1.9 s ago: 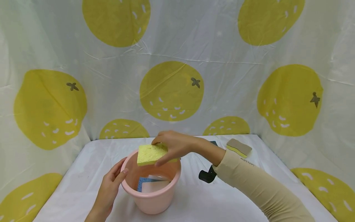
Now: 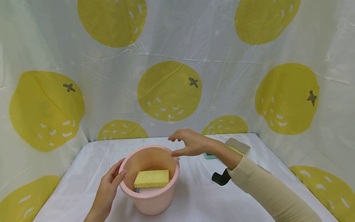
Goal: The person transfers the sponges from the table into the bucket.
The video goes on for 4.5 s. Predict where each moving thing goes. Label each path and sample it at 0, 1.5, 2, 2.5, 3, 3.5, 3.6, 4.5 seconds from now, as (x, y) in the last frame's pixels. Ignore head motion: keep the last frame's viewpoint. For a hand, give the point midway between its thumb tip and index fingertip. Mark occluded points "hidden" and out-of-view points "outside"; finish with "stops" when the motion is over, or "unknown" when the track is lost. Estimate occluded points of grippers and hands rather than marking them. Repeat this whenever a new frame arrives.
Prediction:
right hand: (173, 149) (207, 139) (215, 141) (224, 143) (230, 152) (233, 161) (233, 162) (234, 156)

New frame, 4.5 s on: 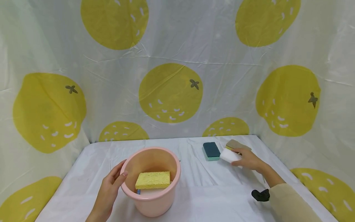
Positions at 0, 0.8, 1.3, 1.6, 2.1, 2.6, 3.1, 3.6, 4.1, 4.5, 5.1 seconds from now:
white foam sponge: (231, 157) (224, 148) (216, 143) (212, 140) (203, 140) (188, 143) (172, 147) (158, 154) (151, 156) (155, 174) (155, 174)
right hand: (235, 158) (228, 149) (220, 143) (216, 140) (206, 141) (191, 144) (174, 149) (161, 156) (154, 159) (156, 157) (170, 150)

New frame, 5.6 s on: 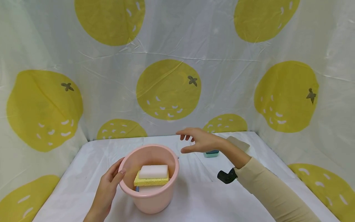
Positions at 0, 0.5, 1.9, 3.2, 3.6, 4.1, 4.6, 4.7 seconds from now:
wavy yellow sponge with gray pad: (238, 144) (238, 144) (238, 144) (237, 145) (236, 142) (232, 139) (218, 134) (214, 134)
right hand: (181, 143) (194, 139) (231, 140) (246, 147) (245, 145) (240, 141) (226, 137) (224, 137)

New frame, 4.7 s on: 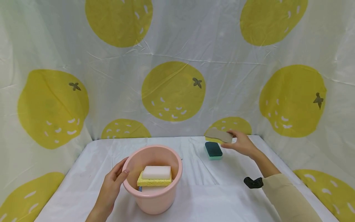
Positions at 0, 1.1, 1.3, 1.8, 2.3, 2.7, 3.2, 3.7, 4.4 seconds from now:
wavy yellow sponge with gray pad: (219, 136) (177, 140) (169, 144) (157, 155) (154, 161) (155, 180) stops
right hand: (228, 139) (187, 142) (179, 146) (167, 156) (163, 161) (164, 157) (171, 156) (183, 150) (199, 142)

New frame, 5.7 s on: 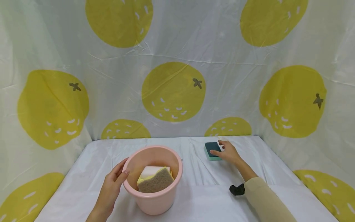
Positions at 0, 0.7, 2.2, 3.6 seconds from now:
teal sponge with dark green pad: (213, 151) (213, 151) (202, 137) (156, 150)
right hand: (219, 146) (218, 150) (209, 137) (164, 145)

